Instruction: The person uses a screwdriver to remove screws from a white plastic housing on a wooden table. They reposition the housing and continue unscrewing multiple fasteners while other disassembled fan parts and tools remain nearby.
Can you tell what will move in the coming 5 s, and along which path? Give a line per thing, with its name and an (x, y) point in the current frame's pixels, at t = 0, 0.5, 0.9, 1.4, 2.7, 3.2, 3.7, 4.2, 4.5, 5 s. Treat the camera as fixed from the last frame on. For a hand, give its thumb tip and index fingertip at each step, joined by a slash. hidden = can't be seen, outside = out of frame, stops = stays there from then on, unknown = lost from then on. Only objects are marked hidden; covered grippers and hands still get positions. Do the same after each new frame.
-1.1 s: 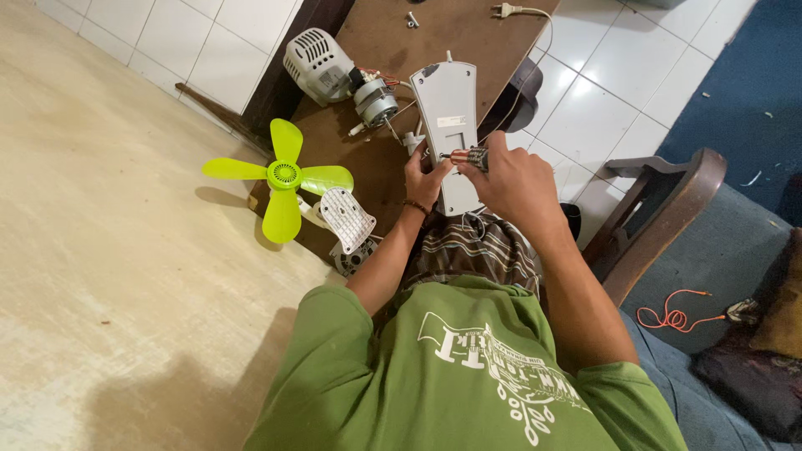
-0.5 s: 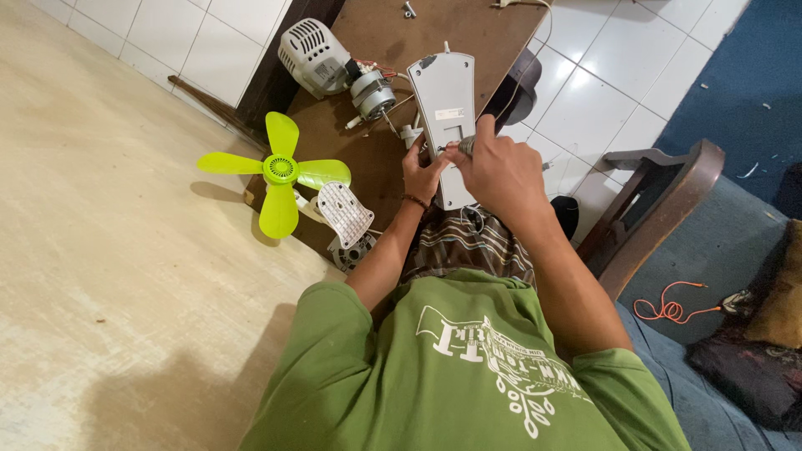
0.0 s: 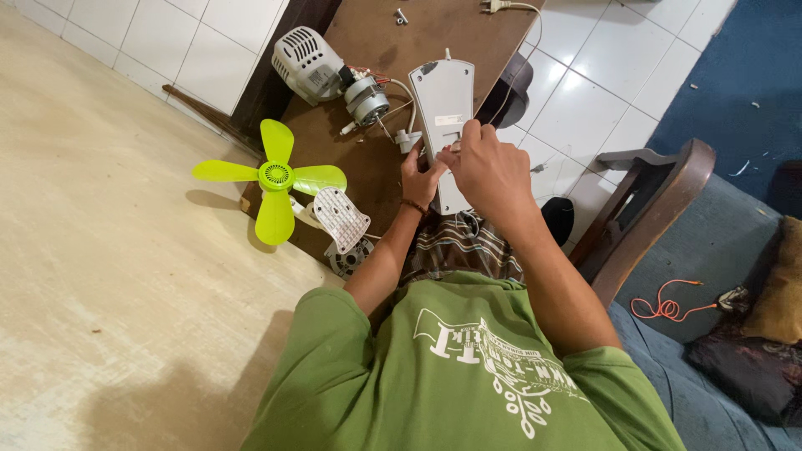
white plastic fan housing: (447, 129) (446, 128) (449, 132) (450, 134) (465, 138) (457, 133) (448, 132) (442, 132) (435, 130) (432, 127)
red and white screwdriver: (456, 148) (457, 148) (464, 146) (469, 139) (484, 155) (474, 162) (465, 162) (459, 161) (460, 155) (448, 141)
right hand: (441, 159)/(472, 140) (434, 154)/(473, 145) (455, 153)/(486, 137) (454, 151)/(485, 133) (475, 160)/(494, 144) (468, 176)/(476, 149) (462, 174)/(475, 153) (458, 179)/(481, 158) (454, 170)/(488, 153) (438, 148)/(471, 137)

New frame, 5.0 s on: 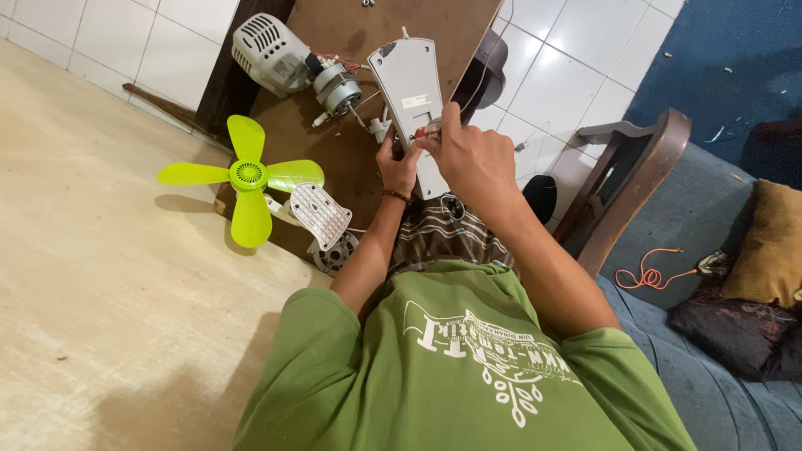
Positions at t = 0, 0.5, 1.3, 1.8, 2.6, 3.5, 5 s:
white plastic fan housing: (415, 113) (431, 113) (452, 123) (439, 168) (411, 148) stops
red and white screwdriver: (431, 130) (425, 127) (524, 164) (486, 219) (474, 209) (449, 181) (452, 172)
left hand: (420, 139)/(402, 117) (426, 150)/(414, 120) (438, 136)/(428, 111) (433, 182)/(418, 143) (410, 164)/(387, 134) (411, 182)/(385, 134) (412, 185)/(386, 138)
right hand: (421, 139)/(455, 125) (423, 140)/(439, 113) (534, 196)/(542, 165) (485, 235)/(483, 220) (474, 227)/(476, 218) (455, 196)/(455, 178) (461, 175)/(469, 162)

